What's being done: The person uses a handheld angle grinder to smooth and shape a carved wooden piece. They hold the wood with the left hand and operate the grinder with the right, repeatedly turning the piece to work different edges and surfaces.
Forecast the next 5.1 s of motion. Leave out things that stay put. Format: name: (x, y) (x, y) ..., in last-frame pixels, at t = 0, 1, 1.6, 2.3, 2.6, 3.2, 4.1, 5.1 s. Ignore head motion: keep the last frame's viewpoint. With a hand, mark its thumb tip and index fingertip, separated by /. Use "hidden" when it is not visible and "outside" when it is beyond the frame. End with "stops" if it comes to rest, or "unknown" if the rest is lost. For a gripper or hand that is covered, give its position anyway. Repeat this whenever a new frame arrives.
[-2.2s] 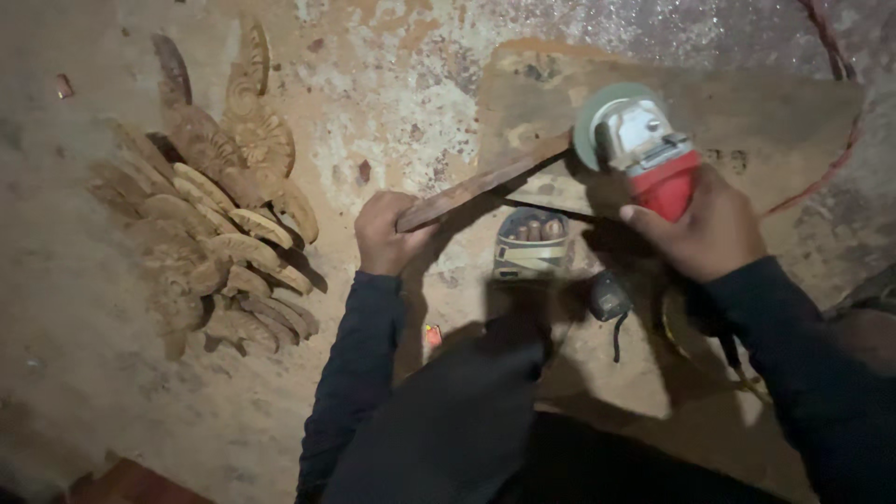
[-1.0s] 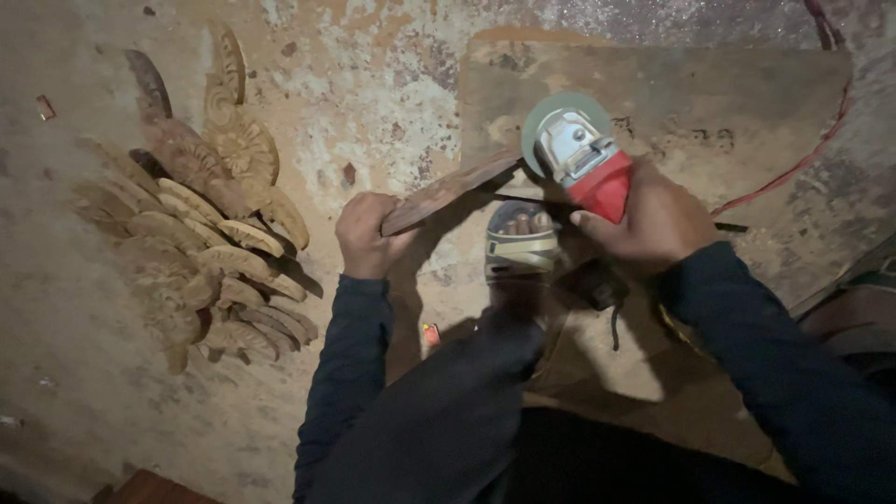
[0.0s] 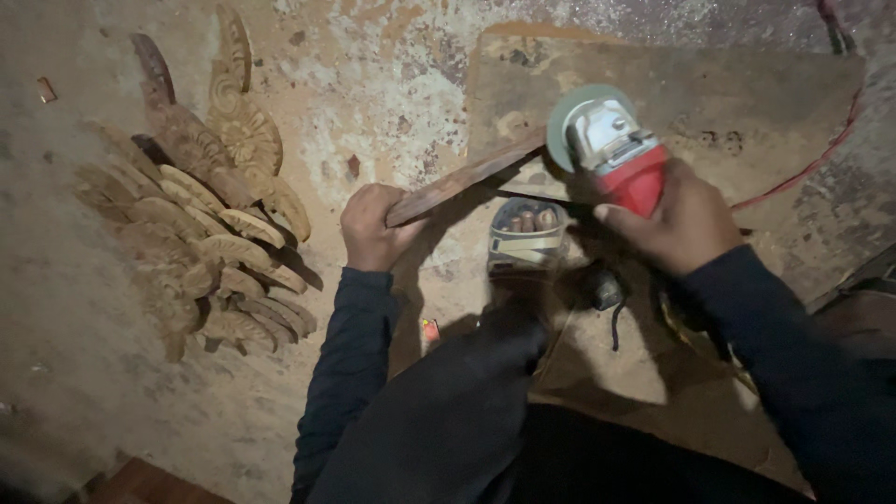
red angle grinder: (631, 176) (615, 185) (666, 168) (727, 143) (744, 140) (749, 146) (679, 182) (631, 202)
dark carved wooden piece: (473, 175) (471, 177) (481, 171) (473, 163) (469, 172) (480, 180) (404, 167) (414, 167)
left hand: (426, 211)/(402, 201) (423, 211)/(402, 202) (422, 209)/(401, 201) (468, 227)/(482, 197) (475, 228)/(493, 198) (513, 176)/(480, 104) (427, 175)/(409, 159) (415, 186)/(418, 153)
right hand: (609, 218)/(650, 179) (599, 227)/(650, 177) (643, 207)/(697, 158) (690, 166)/(748, 123) (706, 151)/(747, 133) (707, 157)/(737, 133) (641, 211)/(678, 180) (595, 236)/(631, 182)

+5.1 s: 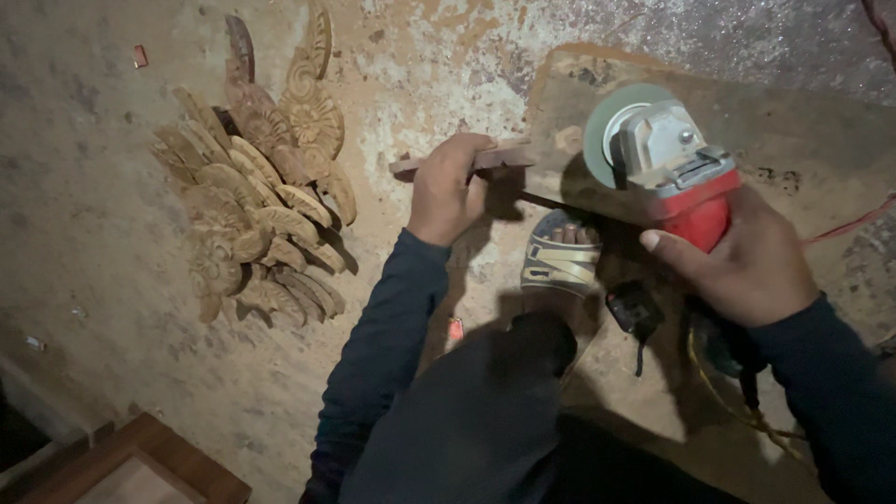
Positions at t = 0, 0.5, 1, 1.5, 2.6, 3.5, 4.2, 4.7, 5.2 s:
red angle grinder: (693, 213) (630, 204) (613, 202) (616, 202) (633, 204) (764, 171) (781, 179) (776, 171) (785, 165)
dark carved wooden piece: (479, 158) (488, 162) (489, 169) (487, 167) (489, 166) (448, 109) (529, 135) (525, 136) (521, 133)
left hand: (476, 177)/(485, 145) (478, 177)/(484, 144) (480, 176)/(486, 150) (475, 180)/(487, 148) (478, 179)/(486, 148) (437, 119)/(421, 102) (495, 134)/(495, 117) (529, 219)/(551, 188) (540, 213)/(557, 187)
right hand: (652, 242)/(695, 193) (605, 244)/(644, 190) (586, 244)/(630, 196) (596, 246)/(646, 206) (608, 244)/(656, 195) (719, 199)/(759, 167) (733, 196)/(781, 156) (726, 188)/(776, 159) (740, 188)/(785, 158)

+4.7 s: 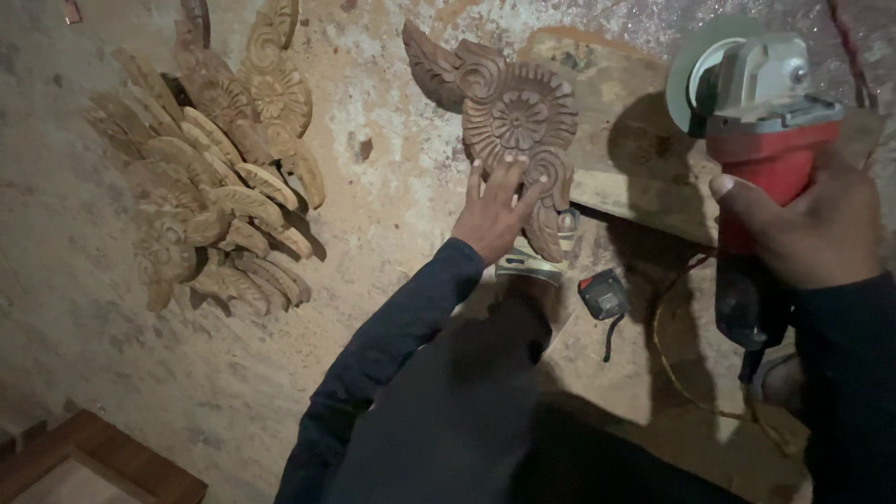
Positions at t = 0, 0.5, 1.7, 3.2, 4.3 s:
red angle grinder: (766, 165) (775, 159) (654, 187) (650, 184) (764, 170)
dark carved wooden piece: (515, 123) (512, 120) (506, 123) (515, 132) (493, 105)
left hand: (516, 209)/(540, 178) (528, 203)/(547, 176) (489, 146)/(509, 99) (495, 148)/(514, 108) (515, 162)/(536, 128)
right hand: (718, 180)/(765, 154) (732, 180)/(774, 153) (622, 226)/(683, 181) (618, 227)/(676, 157) (710, 204)/(774, 166)

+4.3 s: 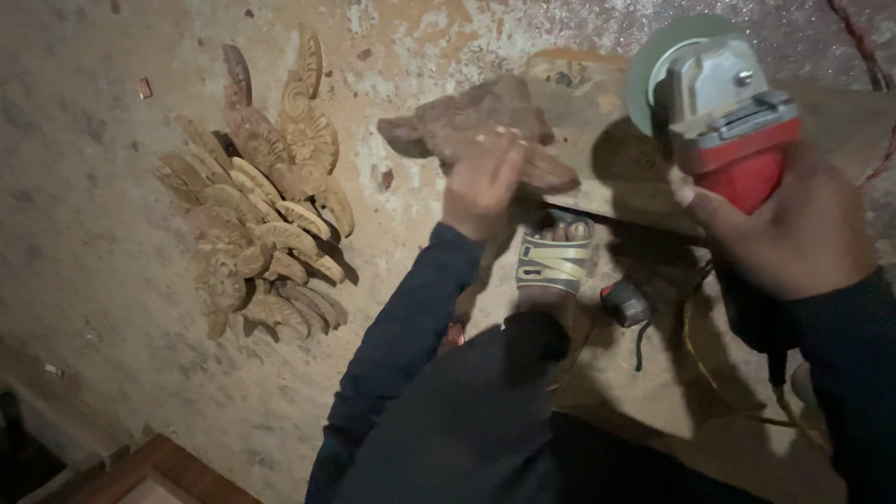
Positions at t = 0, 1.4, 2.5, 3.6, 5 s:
red angle grinder: (736, 165) (733, 163) (613, 198) (671, 184) (620, 197)
dark carved wooden piece: (479, 129) (479, 188) (489, 202) (502, 190) (491, 197)
left hand: (506, 178)/(519, 145) (435, 206)/(420, 197) (442, 220)/(428, 222) stops
right hand: (688, 202)/(748, 160) (692, 193)/(732, 156) (595, 232)/(638, 192) (643, 217)/(699, 180) (602, 232)/(648, 191)

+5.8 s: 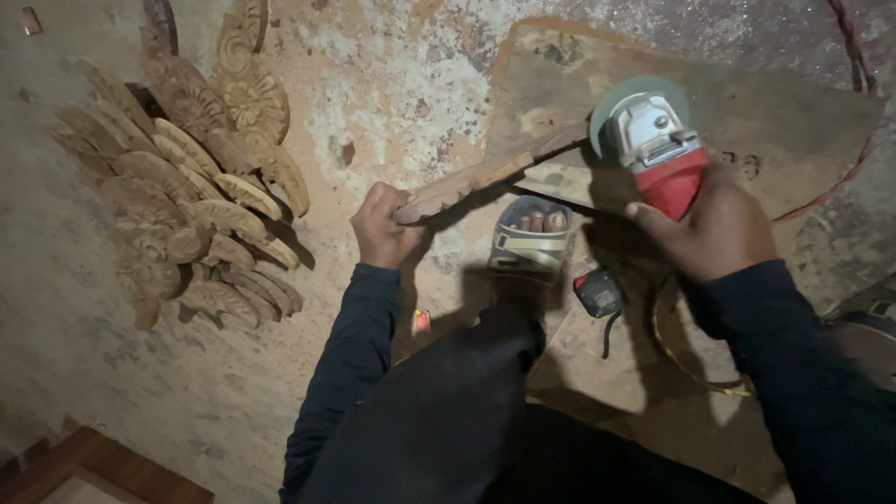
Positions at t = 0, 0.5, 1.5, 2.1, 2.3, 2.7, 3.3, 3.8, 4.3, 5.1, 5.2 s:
red angle grinder: (669, 178) (610, 187) (649, 186) (681, 176) (644, 189) (661, 185) (696, 181) (627, 211) (614, 214) (656, 191) (664, 190)
dark carved wooden piece: (483, 174) (476, 179) (482, 176) (485, 173) (482, 177) (483, 178) (462, 173) (466, 181) stops
left hand: (418, 208)/(407, 203) (418, 211)/(407, 203) (419, 210)/(407, 202) (425, 208)/(407, 203) (420, 208)/(407, 201) (420, 210)/(407, 204) (434, 208)/(426, 185) (437, 212)/(440, 196) (437, 200)/(441, 199) (442, 201)/(437, 192) (443, 207)/(432, 196)
right hand: (638, 214)/(695, 181) (591, 227)/(637, 188) (624, 224)/(681, 175) (647, 214)/(701, 189) (616, 227)/(666, 188) (633, 223)/(690, 192) (657, 215)/(706, 182) (595, 244)/(658, 170) (586, 248)/(650, 173) (629, 223)/(653, 193) (630, 222)/(662, 189)

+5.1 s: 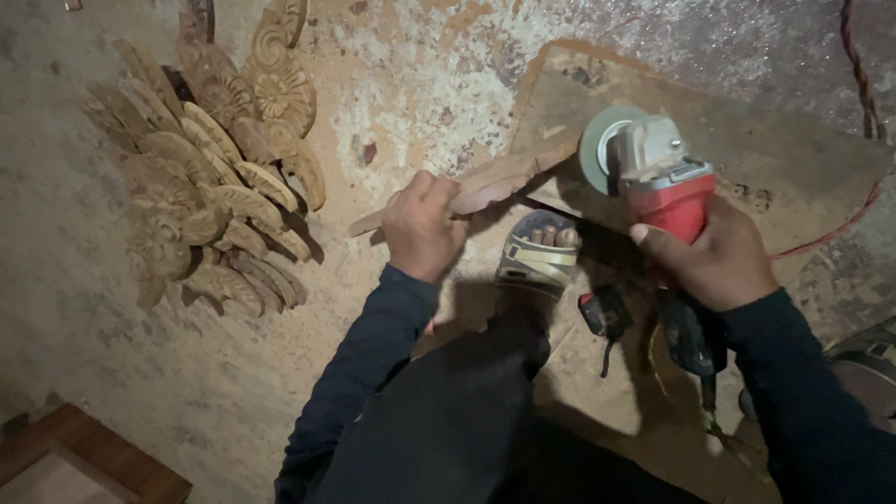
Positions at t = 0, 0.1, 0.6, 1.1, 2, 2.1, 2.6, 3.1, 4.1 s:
red angle grinder: (671, 207) (679, 207) (627, 225) (651, 212) (622, 226) (614, 230) (622, 225) (648, 218) (607, 231)
left hand: (459, 200)/(456, 191) (459, 206)/(451, 194) (450, 212)/(449, 197) (452, 204)/(447, 196) (448, 206)/(439, 196) stops
right hand: (642, 236)/(667, 209) (644, 235)/(676, 206) (602, 261)/(653, 202) (621, 244)/(650, 207) (600, 259)/(637, 212) (590, 265)/(625, 217) (600, 260)/(637, 226) (621, 253)/(668, 215) (595, 271)/(628, 211)

